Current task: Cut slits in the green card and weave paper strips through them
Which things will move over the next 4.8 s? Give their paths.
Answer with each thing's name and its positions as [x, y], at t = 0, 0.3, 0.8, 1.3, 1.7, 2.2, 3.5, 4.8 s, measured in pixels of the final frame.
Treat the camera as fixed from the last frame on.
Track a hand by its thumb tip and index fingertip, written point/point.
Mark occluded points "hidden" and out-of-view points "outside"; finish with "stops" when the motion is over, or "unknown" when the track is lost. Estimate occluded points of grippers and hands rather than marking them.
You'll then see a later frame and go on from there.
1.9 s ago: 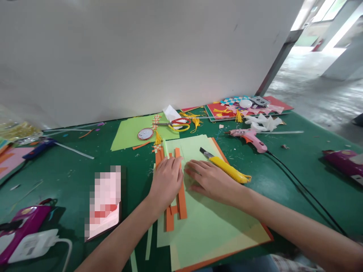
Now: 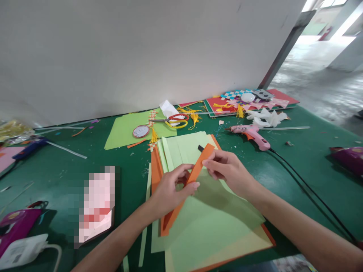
folded orange paper strip: [188, 186] [184, 194] [183, 190] [201, 168] [203, 163] [228, 151] [195, 171] [194, 165]
yellow utility knife: [225, 165] [225, 165] [225, 165] [225, 165] [225, 165] [225, 165] [225, 165] [240, 210]
left hand: [198, 181]/[196, 177] [197, 180]/[190, 193] [195, 177]/[192, 189] [198, 180]/[193, 192] [197, 179]/[193, 191] [192, 178]/[196, 168] [199, 190]/[199, 177] [200, 194]/[200, 179]
right hand: [202, 162]/[211, 168] [202, 161]/[213, 167] [197, 164]/[203, 168] [212, 150]/[222, 160] [204, 158]/[213, 171] [231, 131]/[236, 144] [198, 171]/[192, 171] [247, 221]/[226, 208]

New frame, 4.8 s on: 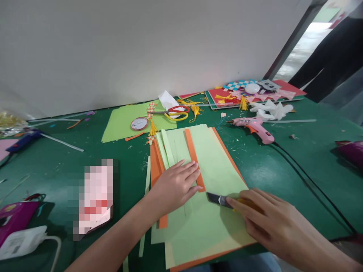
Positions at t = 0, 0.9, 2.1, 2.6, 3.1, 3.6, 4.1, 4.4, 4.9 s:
yellow utility knife: [243, 204] [240, 204] [240, 203] [237, 209] [238, 207] [235, 200] [230, 192] [228, 188] [226, 181]
right hand: [248, 214]/[227, 202] [240, 216]/[222, 202] [239, 215]/[222, 201] [240, 220]/[222, 204] [240, 217]/[224, 204] [236, 208]/[219, 193] [230, 200]/[216, 187] [229, 194]/[214, 182] [226, 187]/[213, 177]

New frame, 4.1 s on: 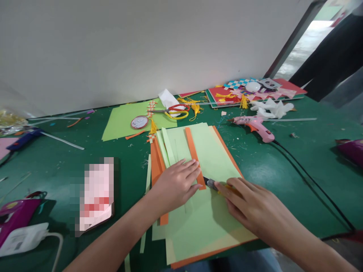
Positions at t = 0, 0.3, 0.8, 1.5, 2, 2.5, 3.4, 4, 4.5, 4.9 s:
folded orange paper strip: [195, 158] [194, 158] [194, 157] [196, 160] [196, 165] [196, 166] [196, 165] [198, 173] stops
yellow utility knife: [230, 190] [228, 185] [226, 179] [226, 179] [229, 185] [229, 183] [225, 171] [228, 178] [226, 176] [224, 171]
left hand: [202, 185]/[202, 170] [201, 185]/[201, 169] [202, 185]/[202, 169] [206, 189]/[202, 173] [208, 195]/[198, 173] [207, 194]/[198, 173] [207, 194]/[199, 171] [211, 200]/[201, 176] stops
right hand: [230, 197]/[216, 184] [229, 192]/[214, 180] [226, 185]/[213, 175] [225, 184]/[213, 174] [229, 192]/[214, 179] [229, 190]/[215, 178] [224, 174]/[212, 168] [228, 185]/[214, 174] [226, 183]/[213, 172] [223, 174]/[212, 166]

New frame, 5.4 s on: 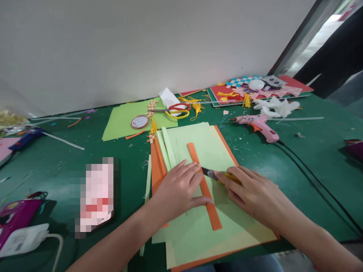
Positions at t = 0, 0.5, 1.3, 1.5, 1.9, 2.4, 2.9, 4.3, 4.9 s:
folded orange paper strip: [203, 184] [203, 187] [204, 187] [204, 189] [208, 198] [208, 198] [208, 198] [208, 197] [192, 171]
yellow utility knife: [229, 178] [230, 180] [225, 169] [226, 171] [229, 177] [227, 171] [223, 165] [229, 161] [229, 161]
left hand: [214, 203]/[203, 174] [211, 198]/[198, 167] [212, 198]/[198, 168] [213, 203]/[199, 171] [213, 200]/[198, 168] [212, 199]/[198, 169] [212, 200]/[198, 166] [204, 184]/[196, 166] [168, 153]/[170, 149]
right hand: [230, 184]/[216, 173] [230, 187]/[216, 176] [223, 175]/[212, 165] [224, 177]/[212, 167] [229, 185]/[215, 174] [224, 177]/[212, 166] [221, 170]/[209, 160] [223, 238]/[214, 221] [200, 195]/[193, 181]

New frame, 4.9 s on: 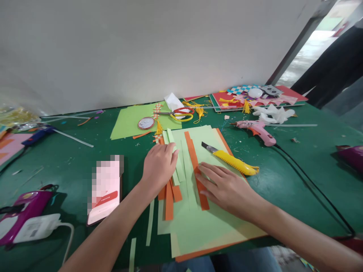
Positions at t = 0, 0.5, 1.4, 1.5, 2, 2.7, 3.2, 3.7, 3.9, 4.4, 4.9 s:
folded light green paper strip: [173, 156] [177, 155] [177, 146] [177, 146] [177, 145] [178, 146] [190, 155] [193, 156] stops
left hand: [175, 150]/[176, 148] [182, 159]/[177, 148] [181, 150]/[178, 141] [181, 150]/[178, 141] [180, 149]/[178, 141] [182, 150]/[179, 142] [195, 161]/[197, 162] [200, 170]/[199, 167] [199, 171]/[199, 167] [197, 169]/[199, 167] [198, 174]/[199, 167]
right hand: [203, 189]/[197, 177] [200, 206]/[197, 182] [206, 200]/[198, 189] [208, 197]/[199, 189] [211, 194]/[203, 190] [208, 209]/[200, 200] [208, 186]/[203, 181] [207, 201]/[203, 190] stops

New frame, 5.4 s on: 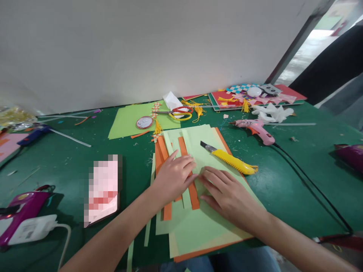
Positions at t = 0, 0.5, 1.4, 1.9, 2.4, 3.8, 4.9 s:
yellow utility knife: [229, 158] [229, 157] [241, 197] [240, 197] [233, 204] [234, 201] [233, 197]
left hand: [197, 173]/[197, 167] [197, 174]/[198, 172] [200, 179]/[198, 168] [200, 179]/[198, 168] [200, 179]/[196, 172] [200, 179]/[196, 171] [200, 184]/[194, 180]
right hand: [203, 194]/[198, 182] [220, 164]/[215, 154] [242, 207]/[226, 200] [238, 207]/[223, 198] [233, 213]/[222, 209] [234, 210]/[225, 208] [232, 204]/[220, 197]

